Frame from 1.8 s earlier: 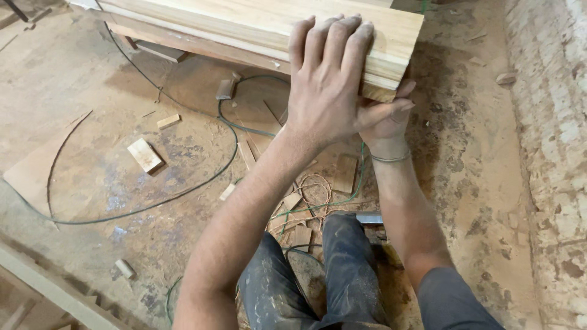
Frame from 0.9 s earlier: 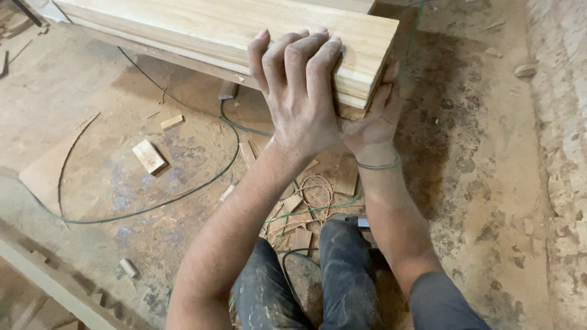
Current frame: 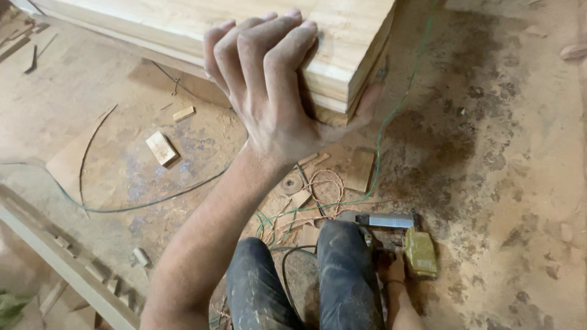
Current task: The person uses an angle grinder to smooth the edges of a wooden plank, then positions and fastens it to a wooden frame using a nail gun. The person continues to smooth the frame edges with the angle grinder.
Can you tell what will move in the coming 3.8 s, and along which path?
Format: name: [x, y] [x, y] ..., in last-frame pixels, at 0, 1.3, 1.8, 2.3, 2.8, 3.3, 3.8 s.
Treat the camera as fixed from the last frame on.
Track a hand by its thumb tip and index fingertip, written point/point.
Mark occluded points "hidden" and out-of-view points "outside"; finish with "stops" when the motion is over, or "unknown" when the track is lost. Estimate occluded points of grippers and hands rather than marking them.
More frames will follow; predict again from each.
olive-green pneumatic nail gun: [399, 244] [379, 160] [358, 150] [342, 146] [335, 145] [328, 153] [340, 148]
left hand: [374, 80]/[306, 30] [329, 89]/[279, 47] [346, 84]/[288, 35] [344, 82]/[285, 35] [342, 79]/[285, 31] [345, 81]/[287, 35] [348, 77]/[289, 29]
right hand: [401, 242]/[390, 240] [342, 186]/[339, 162] [321, 179]/[311, 159] [316, 176]/[304, 159] [311, 171]/[299, 156] [316, 183]/[306, 164] [329, 175]/[321, 160]

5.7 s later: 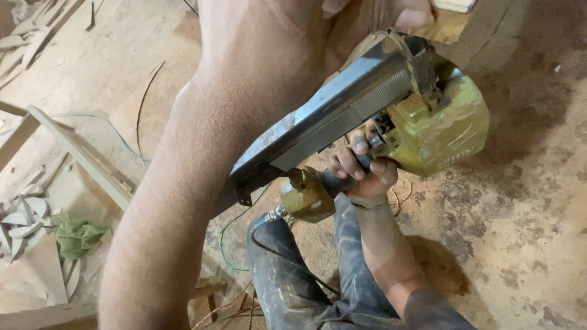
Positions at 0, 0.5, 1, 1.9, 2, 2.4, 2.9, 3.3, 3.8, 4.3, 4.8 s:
olive-green pneumatic nail gun: [367, 124] [360, 126] [369, 129] [361, 130] [363, 132] [393, 136] [430, 223] outside outside hidden outside
right hand: [376, 165]/[374, 133] [374, 165]/[370, 138] [389, 167]/[387, 133] [385, 163]/[379, 139] [392, 164]/[384, 135] [422, 171]/[414, 145] [446, 222]/[434, 219] outside unknown

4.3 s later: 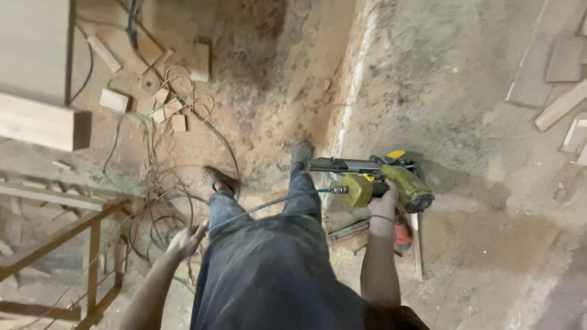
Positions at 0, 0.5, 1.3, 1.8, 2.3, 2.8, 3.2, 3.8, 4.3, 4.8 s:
olive-green pneumatic nail gun: [376, 182] [422, 110] [406, 124] [406, 124] [406, 124] [406, 124] [406, 124] [406, 124] [406, 124] hidden
worn angle grinder with sanding disc: outside outside outside outside outside outside outside [15, 204] [139, 138] [169, 53]
left hand: [211, 217]/[207, 227] [317, 176]/[308, 189] [261, 185]/[249, 182] [142, 239]/[138, 242] [43, 314]/[51, 318] outside outside [87, 238]/[75, 208] [156, 196]/[146, 161] [209, 112]/[211, 119]
right hand: [390, 168]/[386, 163] [431, 95]/[424, 94] [322, 123]/[323, 115] [175, 155]/[176, 143] [17, 108]/outside [66, 106]/[65, 75] [75, 107]/[68, 77] [17, 213]/[28, 197] [163, 111]/[164, 99] [164, 32]/[168, 25]

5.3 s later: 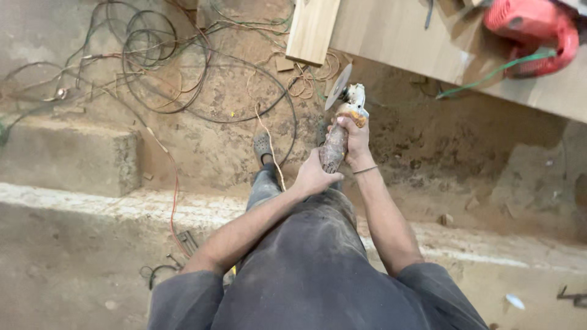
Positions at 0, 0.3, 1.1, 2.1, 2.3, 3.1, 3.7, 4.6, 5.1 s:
worn angle grinder with sanding disc: [340, 126] [335, 122] [337, 113] [338, 114] [338, 120] [338, 116] [341, 138] [296, 110] [269, 100]
left hand: [341, 175]/[321, 150] [342, 168]/[319, 149] [349, 159]/[320, 133] [352, 163]/[321, 134] [350, 167]/[321, 140] [351, 166]/[319, 136] [331, 184]/[320, 141] [249, 131]/[270, 99] [224, 112]/[249, 83]
right hand: [339, 120]/[341, 115] [328, 116]/[333, 107] [331, 107]/[333, 100] [338, 107]/[335, 103] [335, 114]/[332, 109] [336, 110]/[334, 106] [346, 125]/[341, 124] [299, 102]/[302, 105] [275, 89]/[279, 92]

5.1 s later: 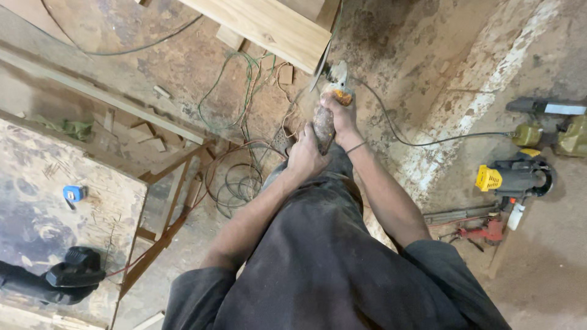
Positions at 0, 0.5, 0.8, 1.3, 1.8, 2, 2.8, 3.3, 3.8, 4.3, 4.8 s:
worn angle grinder with sanding disc: [330, 105] [329, 103] [324, 115] [329, 123] [322, 123] [323, 120] [331, 98] [319, 125] [330, 97] [324, 110] [336, 89]
left hand: [328, 152]/[306, 121] [331, 152]/[306, 120] [325, 163]/[302, 131] [325, 170]/[307, 137] [321, 171]/[300, 137] [322, 171]/[300, 136] [329, 153]/[308, 116] [321, 171]/[297, 138] [328, 147]/[306, 110] [328, 155]/[303, 124] [335, 141]/[312, 103]
right hand: [321, 95]/[324, 92] [320, 97]/[324, 94] [314, 108]/[319, 104] [322, 115]/[324, 112] [320, 120]/[320, 115] [321, 118]/[320, 113] [323, 94]/[325, 89] [311, 117]/[313, 114] [322, 87]/[321, 84] [317, 104]/[319, 100] [327, 79]/[328, 76]

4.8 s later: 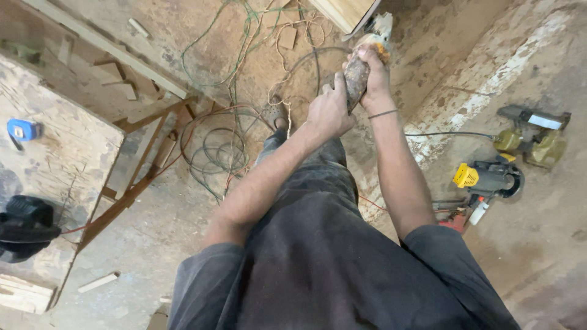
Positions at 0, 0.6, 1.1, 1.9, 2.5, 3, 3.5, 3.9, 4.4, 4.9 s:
worn angle grinder with sanding disc: [363, 60] [342, 93] [344, 99] [348, 84] [360, 65] [350, 78] [348, 81] [337, 102] [340, 90] [350, 78]
left hand: [349, 117]/[333, 72] [332, 147]/[316, 105] [332, 151]/[317, 109] [338, 142]/[320, 98] [346, 124]/[332, 79] [338, 135]/[322, 92] [337, 137]/[321, 94] [327, 154]/[310, 112] [328, 145]/[311, 101] [341, 137]/[322, 92]
right hand: [359, 47]/[359, 43] [337, 85]/[337, 81] [340, 88]/[337, 85] [346, 78]/[345, 72] [357, 56]/[351, 53] [346, 68]/[345, 64] [345, 73]/[344, 69] [332, 93]/[332, 89] [335, 83]/[338, 77] [347, 69]/[345, 64]

